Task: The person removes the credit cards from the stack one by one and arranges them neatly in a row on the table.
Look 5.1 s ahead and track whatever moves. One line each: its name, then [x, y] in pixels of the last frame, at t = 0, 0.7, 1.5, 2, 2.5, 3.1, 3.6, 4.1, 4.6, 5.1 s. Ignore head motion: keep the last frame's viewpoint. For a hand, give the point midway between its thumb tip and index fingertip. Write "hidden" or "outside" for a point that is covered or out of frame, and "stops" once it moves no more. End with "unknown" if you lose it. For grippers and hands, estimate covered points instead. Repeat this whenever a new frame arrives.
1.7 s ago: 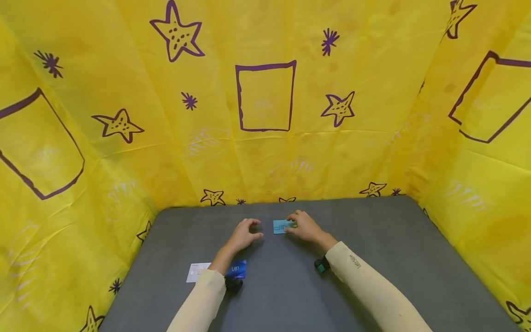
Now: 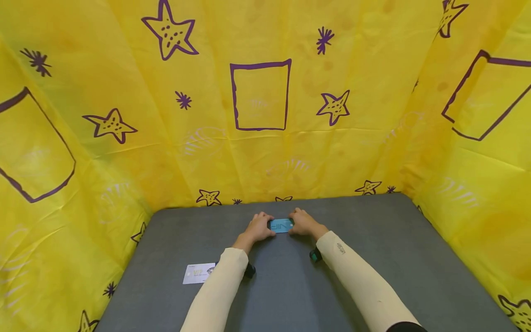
light blue VIP card: [281, 225] [281, 225] [281, 224] [281, 223] [279, 219] [275, 220] [274, 222] [273, 225] [271, 228] [268, 236]
left hand: [273, 228] [272, 228] [271, 227] [271, 225] [269, 222] [265, 224] [263, 224] [262, 227] [259, 232] [257, 239]
right hand: [285, 228] [285, 227] [285, 226] [285, 225] [282, 221] [279, 222] [278, 224] [278, 227] [275, 230] [273, 238]

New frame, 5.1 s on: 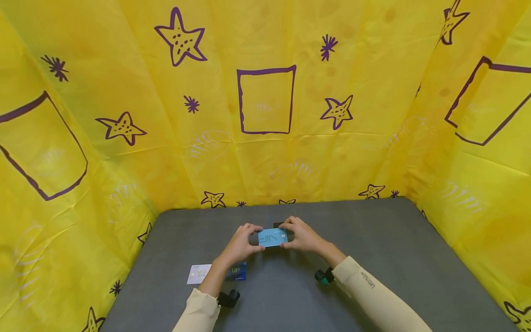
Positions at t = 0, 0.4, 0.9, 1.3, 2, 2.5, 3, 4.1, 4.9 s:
light blue VIP card: [272, 237] [270, 242] [269, 247] [268, 250] [266, 255] [265, 258] [264, 261] [262, 268] [261, 269]
left hand: [261, 241] [260, 246] [258, 251] [256, 253] [254, 259] [253, 262] [252, 266] [250, 273] [248, 274]
right hand: [277, 239] [275, 244] [273, 249] [272, 252] [269, 257] [269, 260] [268, 264] [265, 271] [266, 272]

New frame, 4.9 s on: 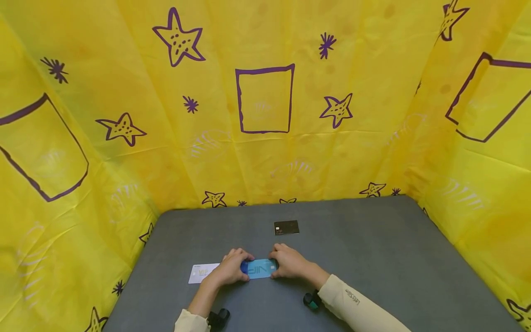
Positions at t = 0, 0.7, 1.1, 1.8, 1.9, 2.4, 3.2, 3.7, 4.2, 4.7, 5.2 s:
left hand: [249, 274] [249, 273] [249, 274] [249, 273] [249, 273] [249, 266] [260, 244] [265, 234] [268, 228] [277, 230] [277, 229]
right hand: [266, 272] [266, 272] [266, 272] [266, 272] [266, 272] [268, 266] [280, 245] [285, 234] [289, 229] stops

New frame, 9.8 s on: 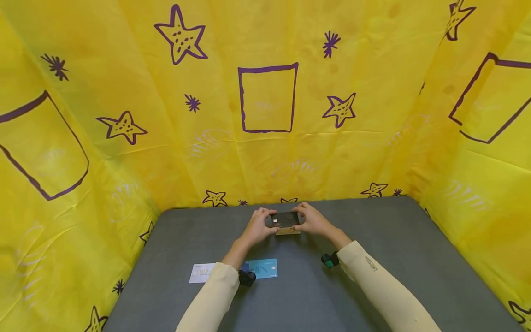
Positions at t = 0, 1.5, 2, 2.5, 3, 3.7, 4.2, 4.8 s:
black credit card: [285, 219] [286, 230] [287, 235] [288, 239] [289, 243] [289, 249] [289, 254] [290, 259]
left hand: [275, 222] [276, 233] [277, 238] [278, 242] [279, 247] [279, 253] [280, 258] [279, 264]
right hand: [289, 221] [291, 233] [293, 237] [294, 241] [295, 246] [294, 252] [294, 257] [295, 262]

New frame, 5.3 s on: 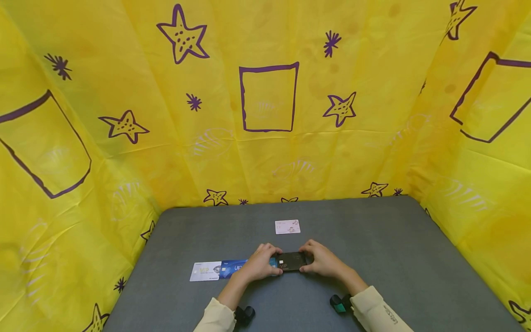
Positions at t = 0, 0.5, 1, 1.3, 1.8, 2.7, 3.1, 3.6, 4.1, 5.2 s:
left hand: [280, 266] [280, 269] [279, 269] [279, 269] [279, 269] [279, 269] [279, 269] [279, 269] [277, 260] [275, 232]
right hand: [297, 264] [296, 267] [297, 266] [297, 267] [296, 267] [297, 268] [297, 268] [297, 267] [300, 255] [293, 230]

